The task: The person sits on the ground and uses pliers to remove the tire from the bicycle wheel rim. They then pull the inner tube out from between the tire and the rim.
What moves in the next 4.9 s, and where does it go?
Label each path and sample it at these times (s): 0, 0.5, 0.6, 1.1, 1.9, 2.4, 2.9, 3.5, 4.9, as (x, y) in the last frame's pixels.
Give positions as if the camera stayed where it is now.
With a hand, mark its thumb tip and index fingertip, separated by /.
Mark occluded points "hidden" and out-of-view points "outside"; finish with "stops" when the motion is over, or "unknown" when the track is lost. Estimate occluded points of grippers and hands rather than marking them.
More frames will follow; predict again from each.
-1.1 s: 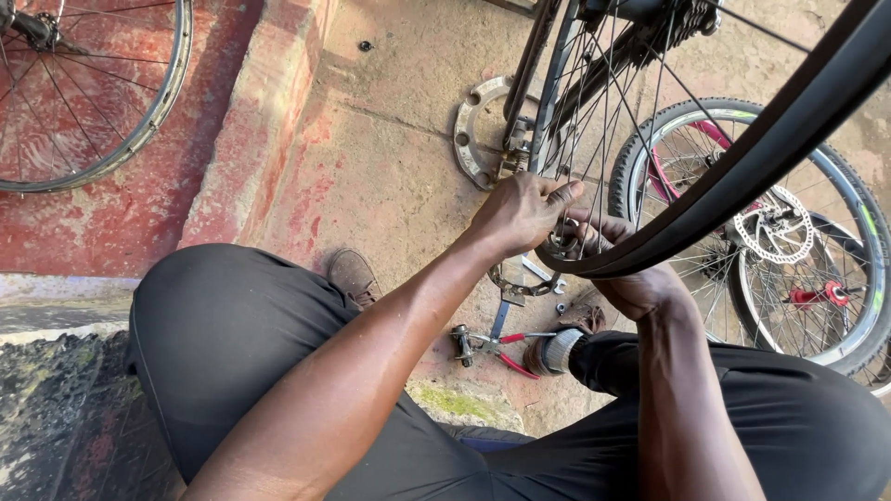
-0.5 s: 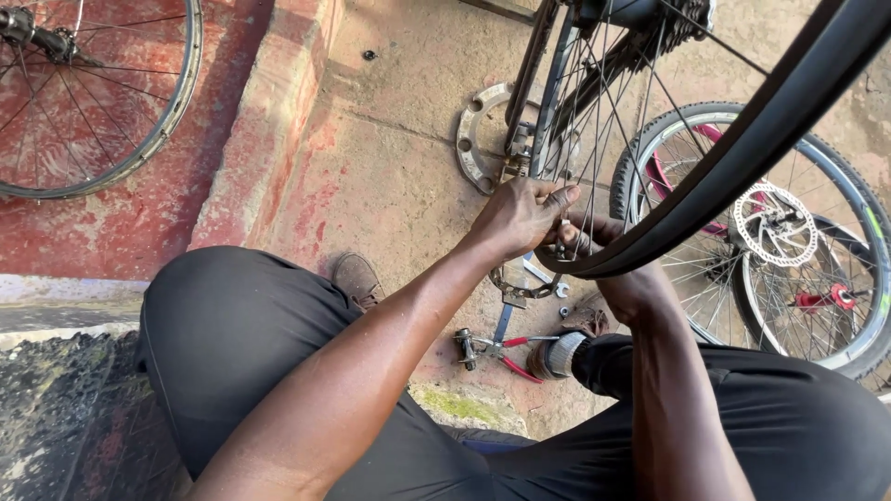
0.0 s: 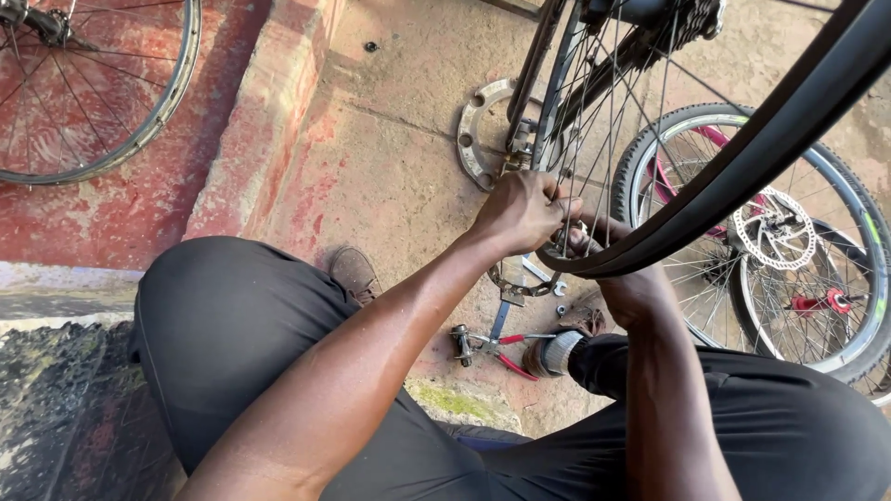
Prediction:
left hand: (576, 207)/(556, 215) (584, 204)/(557, 211) (583, 206)/(559, 215) (579, 205)/(562, 213) (577, 208)/(555, 222) (562, 197)/(548, 213) (550, 201)/(545, 210) (558, 199)/(551, 204) (564, 204)/(559, 206)
right hand: (562, 232)/(563, 213) (561, 230)/(559, 219) (563, 229)/(571, 212) (570, 222)/(571, 213) (553, 221)/(552, 214) (560, 225)/(562, 213) (567, 233)/(572, 225) (559, 216)/(558, 206) (540, 225)/(556, 218)

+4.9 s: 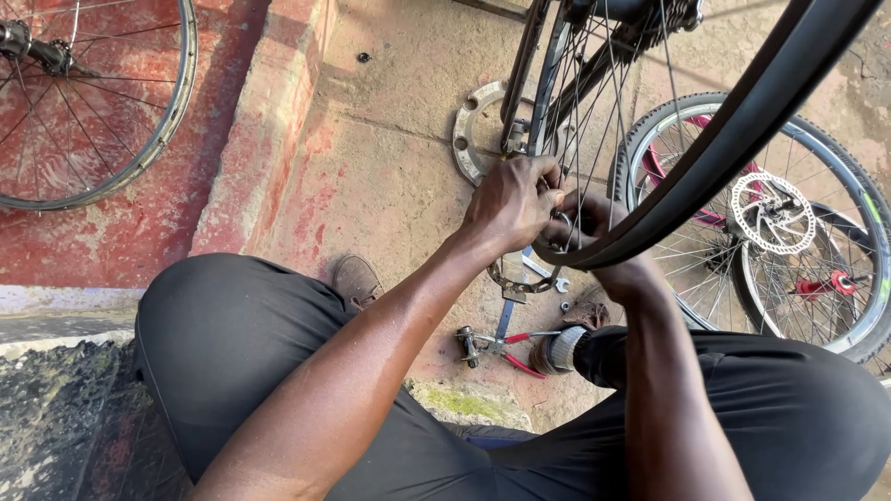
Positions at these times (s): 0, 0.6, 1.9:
bicycle wheel with smooth black tire: (661, 97) (662, 80) (658, 73)
left hand: (556, 200)/(552, 203) (567, 198)/(563, 200) (554, 182)/(542, 171)
right hand: (534, 222)/(549, 214) (571, 222)/(552, 205) (576, 217)/(569, 201)

